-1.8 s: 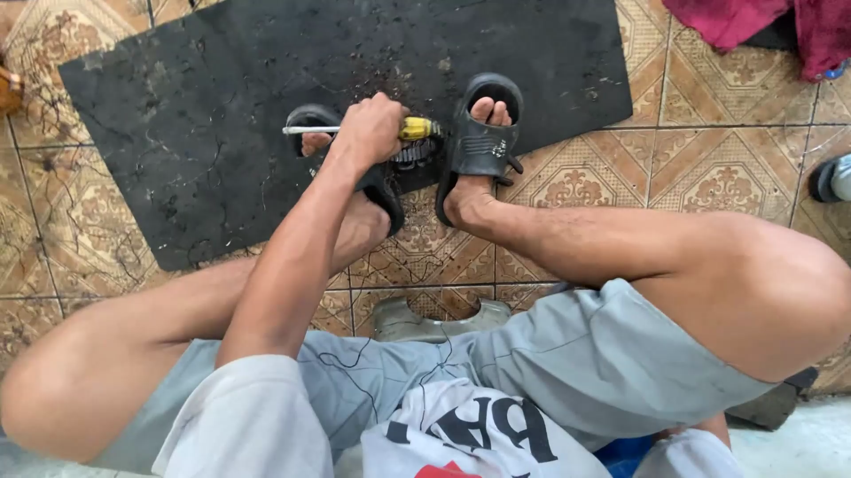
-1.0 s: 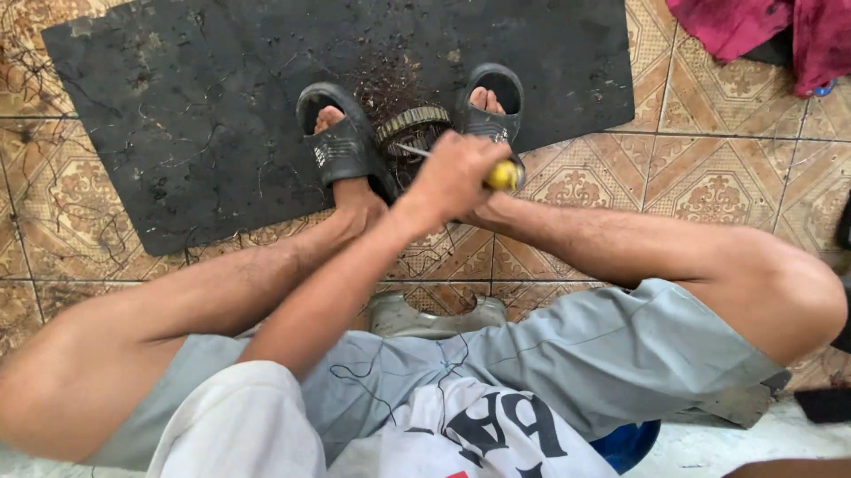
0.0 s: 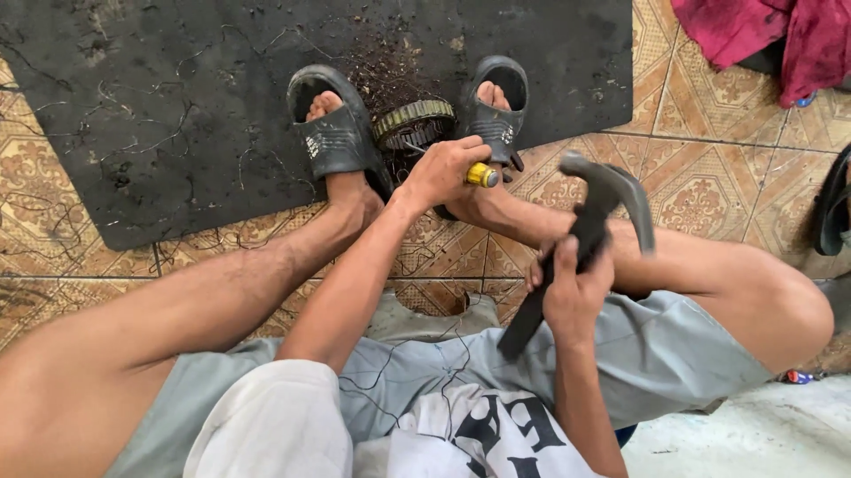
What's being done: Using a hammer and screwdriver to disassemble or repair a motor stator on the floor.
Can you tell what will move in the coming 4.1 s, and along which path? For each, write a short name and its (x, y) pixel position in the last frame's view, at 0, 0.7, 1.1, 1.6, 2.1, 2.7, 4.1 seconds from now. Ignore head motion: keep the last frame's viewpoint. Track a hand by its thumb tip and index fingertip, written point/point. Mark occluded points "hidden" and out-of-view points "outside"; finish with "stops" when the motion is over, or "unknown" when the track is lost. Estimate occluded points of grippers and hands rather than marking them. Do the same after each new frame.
yellow-handled screwdriver: (469, 170) (457, 166) (464, 170) (470, 153) (471, 164) (453, 168) (464, 178)
claw hammer with black handle: (574, 246) (553, 239) (547, 246) (522, 218) (529, 237) (503, 229) (534, 255)
left hand: (475, 182)/(481, 166) (474, 189)/(459, 161) (485, 192)/(479, 168) (482, 176)/(468, 155) (483, 186)/(475, 159) (471, 189)/(471, 173) (474, 191)/(483, 174)
right hand: (577, 232)/(559, 240) (536, 238)/(522, 243) (539, 253)/(525, 247) (503, 224)/(508, 228) (518, 237)/(521, 240) (489, 224)/(494, 242) (529, 249)/(515, 253)

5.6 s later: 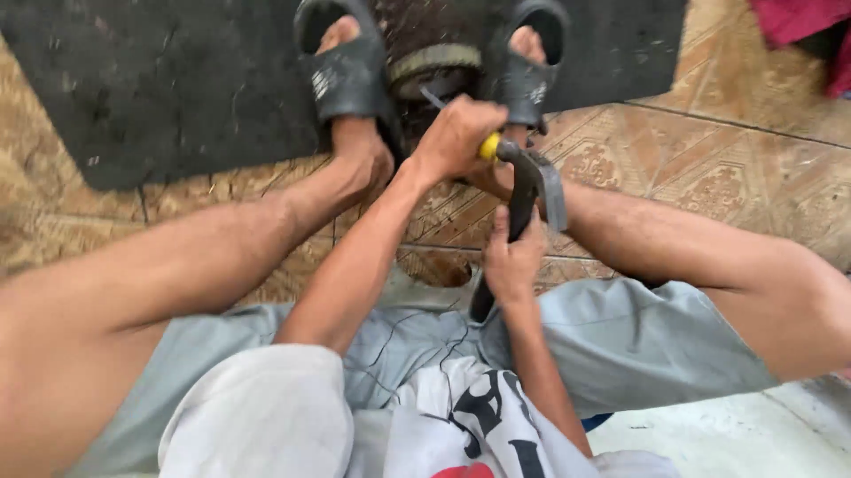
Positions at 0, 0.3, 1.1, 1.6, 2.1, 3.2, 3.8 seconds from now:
yellow-handled screwdriver: (476, 134) (472, 152) (471, 150) (446, 157) (486, 160) (485, 137) (572, 107)
claw hammer with black handle: (519, 216) (549, 239) (564, 258) (546, 269) (548, 248) (526, 243) (774, 418)
left hand: (496, 154)/(501, 128) (488, 167)/(498, 147) (490, 161)/(494, 144) (472, 139)/(480, 127) (505, 183)/(514, 157) (505, 144)/(501, 128) (605, 134)/(602, 80)
right hand: (539, 226)/(529, 227) (543, 233)/(525, 240) (545, 257)/(520, 256) (510, 228)/(510, 238) (536, 242)/(512, 255) (521, 235)/(506, 240) (713, 373)/(722, 340)

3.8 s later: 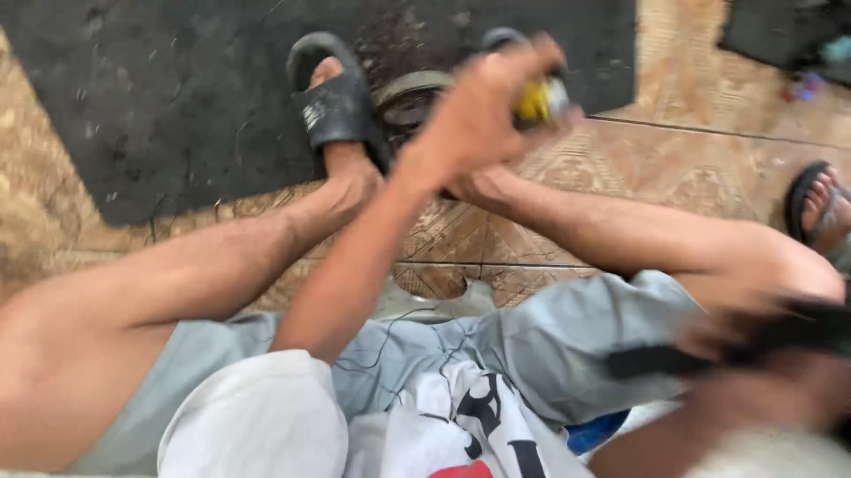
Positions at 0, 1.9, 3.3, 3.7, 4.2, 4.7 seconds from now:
yellow-handled screwdriver: (532, 101) (514, 88) stops
claw hammer with black handle: (738, 345) (563, 120) stops
dark-handled pliers: hidden hidden hidden (467, 164) (429, 163) (426, 153)
ring-shaped motor stator: (410, 101) (434, 106) (432, 99) (402, 129) (408, 126) (419, 134)
left hand: (560, 116)/(550, 70) (424, 67)/(421, 76) (405, 92)/(410, 95) (382, 105)/(382, 113) (389, 101)/(386, 114) (404, 108)/(393, 128)

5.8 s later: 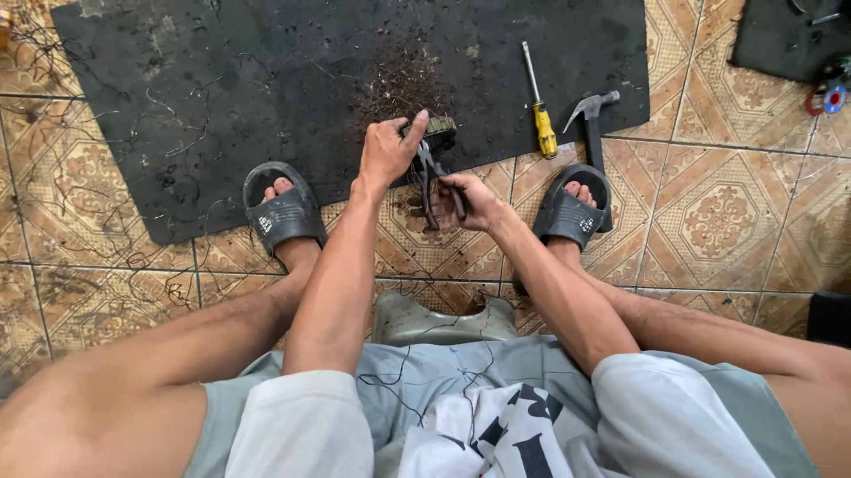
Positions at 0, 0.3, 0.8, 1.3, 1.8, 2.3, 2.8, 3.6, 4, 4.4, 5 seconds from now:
dark-handled pliers: (435, 183) (436, 181) (434, 185) (441, 193) (472, 187) (466, 191) (457, 185) (443, 170) (449, 183) (446, 172) (446, 171)
left hand: (423, 114)/(408, 125) (425, 117)/(411, 126) (431, 115)/(419, 134) (451, 117)/(429, 138) (440, 115)/(424, 128) (441, 112)/(425, 124) (445, 109)/(426, 121) (439, 107)/(423, 122) (442, 110)/(424, 123) (441, 117)/(417, 161) (445, 111)/(421, 118)
right hand: (443, 174)/(451, 185) (437, 171)/(443, 179) (438, 213)/(449, 210) (446, 217)/(459, 216) (475, 189)/(473, 191) (473, 192)/(471, 191) (461, 179)/(460, 190) (431, 188)/(445, 203) (453, 173)/(460, 187) (448, 194)/(453, 199) (448, 192)/(449, 197)

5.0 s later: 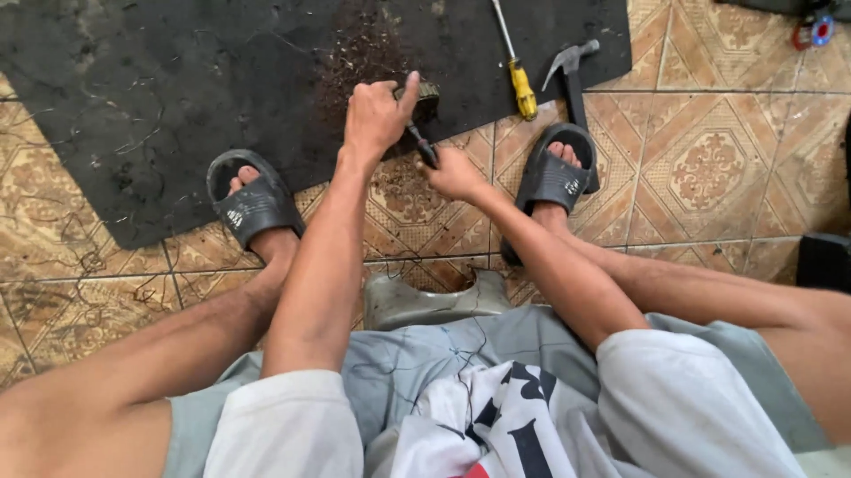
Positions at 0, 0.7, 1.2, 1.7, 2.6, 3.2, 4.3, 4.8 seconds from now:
yellow-handled screwdriver: (515, 64) (515, 64) (515, 64) (515, 64) (450, 138) (424, 118) (415, 92) (413, 99)
claw hammer with black handle: (574, 100) (574, 100) (574, 100) (574, 100) (574, 100) (574, 100) (587, 87) (592, 62)
dark-handled pliers: (424, 146) (428, 147) (426, 149) (462, 189) (452, 155) stops
ring-shaped motor stator: (416, 101) (421, 105) (421, 110) (396, 90) (398, 81) (396, 78) (400, 62) (386, 78)
left hand: (417, 79)/(393, 90) (422, 84)/(398, 99) (422, 79)/(401, 94) (399, 68)/(379, 83) (403, 77)/(406, 69) (399, 71)/(405, 62) (409, 115)/(425, 81) (406, 125)/(416, 95)
right hand: (429, 168)/(430, 173) (426, 169)/(431, 177) (440, 178)/(439, 176) (454, 191)/(469, 195) (471, 151)/(485, 137) (435, 121)/(451, 125) (590, 99)/(620, 109) (576, 55)/(606, 34)

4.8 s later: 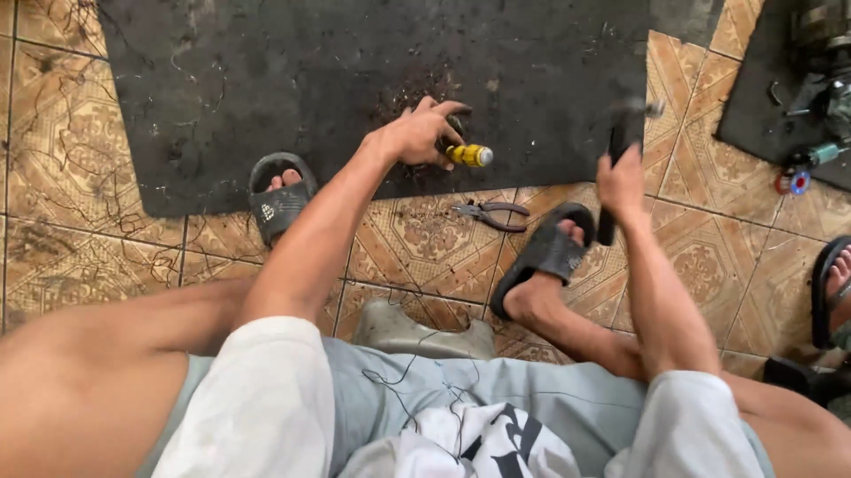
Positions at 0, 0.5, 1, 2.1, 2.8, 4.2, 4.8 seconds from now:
yellow-handled screwdriver: (461, 154) (470, 174) (450, 181) (429, 196) (523, 180) (521, 204) (521, 204)
claw hammer with black handle: (618, 166) (537, 245) (558, 277) (558, 147) (567, 152) stops
ring-shaped motor stator: (443, 130) (456, 146) (449, 148) (455, 136) (450, 137) (448, 156) (455, 161)
left hand: (448, 174)/(464, 152) (450, 186)/(472, 165) (430, 157)/(455, 144) (468, 143)/(464, 122) (460, 122)/(455, 125) (451, 135)/(446, 136) (461, 143)/(454, 144)
right hand: (605, 157)/(633, 147) (524, 250)/(537, 241) (535, 272)/(536, 272) (531, 163)/(552, 146) (528, 200)/(546, 186) (431, 231)/(432, 230) (452, 184)/(451, 192)

